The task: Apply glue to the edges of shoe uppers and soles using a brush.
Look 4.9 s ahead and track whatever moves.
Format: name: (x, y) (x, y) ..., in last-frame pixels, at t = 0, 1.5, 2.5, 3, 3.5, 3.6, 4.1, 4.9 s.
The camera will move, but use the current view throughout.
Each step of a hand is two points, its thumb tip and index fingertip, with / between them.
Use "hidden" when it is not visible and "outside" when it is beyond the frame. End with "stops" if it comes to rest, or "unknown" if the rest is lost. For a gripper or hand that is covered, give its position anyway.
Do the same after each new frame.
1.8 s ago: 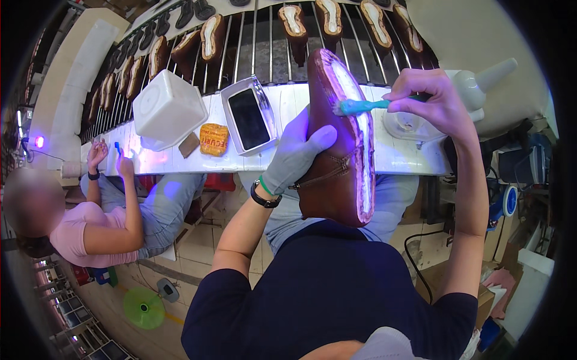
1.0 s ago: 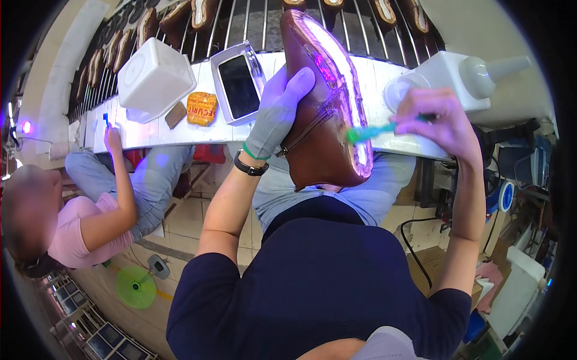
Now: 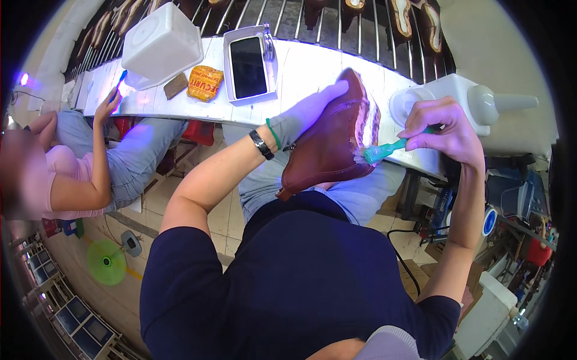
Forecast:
green toothbrush: (397, 146) (390, 102) (391, 129) (391, 131) (397, 129) (396, 130) (394, 132) (395, 136)
brown leather ankle boot: (335, 139) (334, 128) (338, 82) (321, 74) (272, 50) (253, 29) outside outside
left hand: (344, 85)/(356, 103) (342, 89)/(358, 91) (326, 133)/(320, 77) (306, 122)/(292, 77) (249, 73)/(251, 72) (238, 45)/(242, 44) outside (256, 23)/(252, 25)
right hand: (406, 151)/(407, 139) (403, 112)/(409, 104) (385, 135)/(379, 137) (390, 135)/(381, 138) (397, 132)/(386, 135) (397, 133)/(386, 136) (393, 135)/(385, 137) (392, 139)/(384, 141)

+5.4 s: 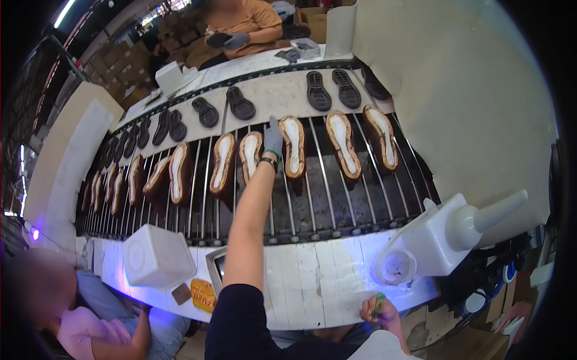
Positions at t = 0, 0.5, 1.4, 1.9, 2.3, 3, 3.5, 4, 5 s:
green toothbrush: (378, 305) (368, 310) (404, 280) (401, 273) (400, 274) (347, 343) (358, 274) (358, 288) outside
brown leather ankle boot: (292, 148) (304, 162) (283, 315) (292, 324) (296, 330) (321, 331) (324, 331) (324, 331) (316, 340)
left hand: (274, 117)/(276, 125) (293, 132)/(298, 133) (312, 302)/(303, 287) (294, 318)/(287, 299) (271, 319)/(283, 299) (339, 323)/(309, 320) (340, 323)/(312, 320) (341, 321)/(318, 316) (331, 326)/(313, 311)
right hand: (377, 308)/(367, 315) (368, 314)/(363, 319) (410, 289)/(415, 284) (408, 278)/(413, 277) (405, 284)/(405, 280) (349, 347)/(350, 341) (366, 286)/(370, 283) (365, 300)/(365, 297) outside/(347, 357)

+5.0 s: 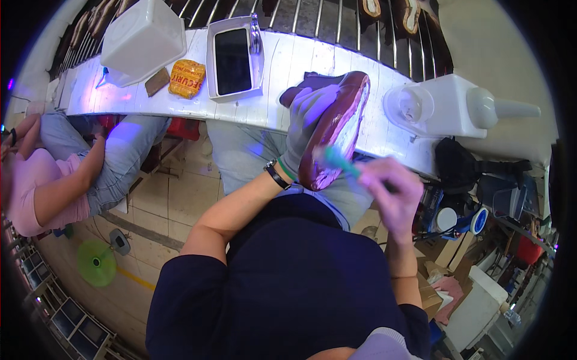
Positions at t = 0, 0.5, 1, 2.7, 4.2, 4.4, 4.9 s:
green toothbrush: (352, 169) (374, 161) (390, 102) (412, 130) (428, 112) (405, 151) (417, 105)
brown leather ankle boot: (334, 128) (341, 129) (353, 100) (293, 99) (342, 120) (349, 119) (359, 123)
left hand: (344, 130)/(335, 94) (357, 142)/(359, 96) (336, 142)/(362, 82) (276, 86)/(301, 78) (330, 74)/(345, 87) (342, 72)/(352, 87) (369, 110)/(363, 85)
right hand: (364, 171)/(366, 166) (378, 168)/(383, 156) (410, 115)/(416, 100) (419, 136)/(410, 137) (428, 131)/(424, 121) (413, 156)/(414, 146) (422, 115)/(425, 110)

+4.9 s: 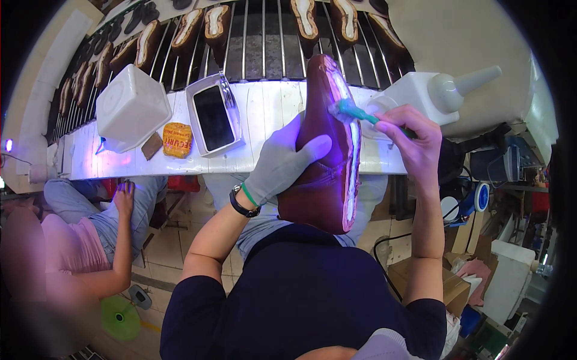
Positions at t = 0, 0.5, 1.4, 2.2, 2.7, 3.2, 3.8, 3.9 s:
green toothbrush: (371, 119) (376, 81) (360, 182) (355, 185) (351, 169) (351, 168) (385, 125) (385, 125)
brown leather ankle boot: (325, 151) (329, 147) (314, 145) (322, 168) (325, 192) (319, 188) (313, 131) (312, 127)
left hand: (327, 140)/(322, 116) (336, 156)/(322, 112) (307, 121)/(312, 123) (317, 128)/(330, 138) (349, 195)/(353, 190) (362, 199)/(366, 170) (291, 99)/(310, 95) (287, 93)/(310, 91)
right hand: (378, 126)/(380, 120) (389, 88)/(388, 84) (371, 175)/(371, 168) (371, 182)/(366, 171) (366, 170)/(360, 155) (366, 171)/(362, 156) (399, 136)/(398, 132) (398, 138)/(397, 134)

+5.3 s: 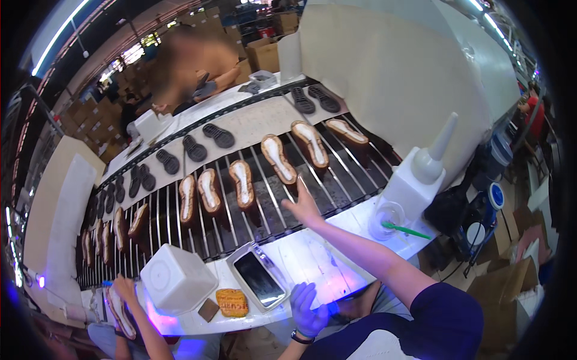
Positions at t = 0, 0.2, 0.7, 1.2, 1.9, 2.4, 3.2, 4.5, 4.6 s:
green toothbrush: (406, 230) (406, 230) (406, 230) (406, 230) (398, 229) (395, 228) (396, 229) (369, 256) (372, 267)
brown leather ankle boot: (310, 146) (310, 146) (308, 151) (339, 206) (312, 291) (328, 297) (348, 291) (352, 295) (353, 294)
left hand: (321, 304)/(306, 290) (343, 285)/(338, 269) (346, 280)/(340, 266) (348, 256)/(333, 235) (336, 281)/(314, 271) (344, 289)/(321, 281) (358, 284)/(337, 275) (365, 285)/(347, 289) (364, 284)/(348, 285)
right hand: (283, 203)/(302, 175) (312, 169)/(343, 154) (308, 168)/(322, 154) (350, 199)/(347, 163) (411, 231)/(410, 229) (407, 229)/(406, 226) (401, 232)/(394, 227) (382, 257)/(381, 258) (384, 267)/(381, 265)

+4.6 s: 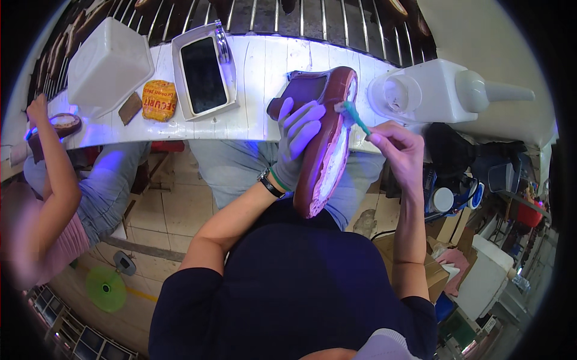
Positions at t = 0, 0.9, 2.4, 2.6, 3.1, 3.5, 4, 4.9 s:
green toothbrush: (361, 124) (361, 157) (409, 112) (405, 109) (414, 114) (408, 153) (425, 94) (430, 107)
brown leather ankle boot: (323, 139) (323, 141) (309, 64) (302, 97) (307, 120) (337, 119) (349, 133) (350, 138)
left hand: (333, 142)/(318, 125) (335, 136)/(332, 107) (310, 90)/(307, 65) (275, 65)/(293, 63) (288, 88)/(309, 84) (321, 68)/(337, 73) (362, 124)/(348, 80) (362, 131)/(352, 86)
right hand: (370, 137)/(367, 133) (374, 161)/(375, 148) (411, 122)/(415, 121) (403, 119)/(408, 121) (410, 120)/(400, 114) (404, 156)/(407, 148) (415, 102)/(416, 96) (427, 104)/(429, 97)

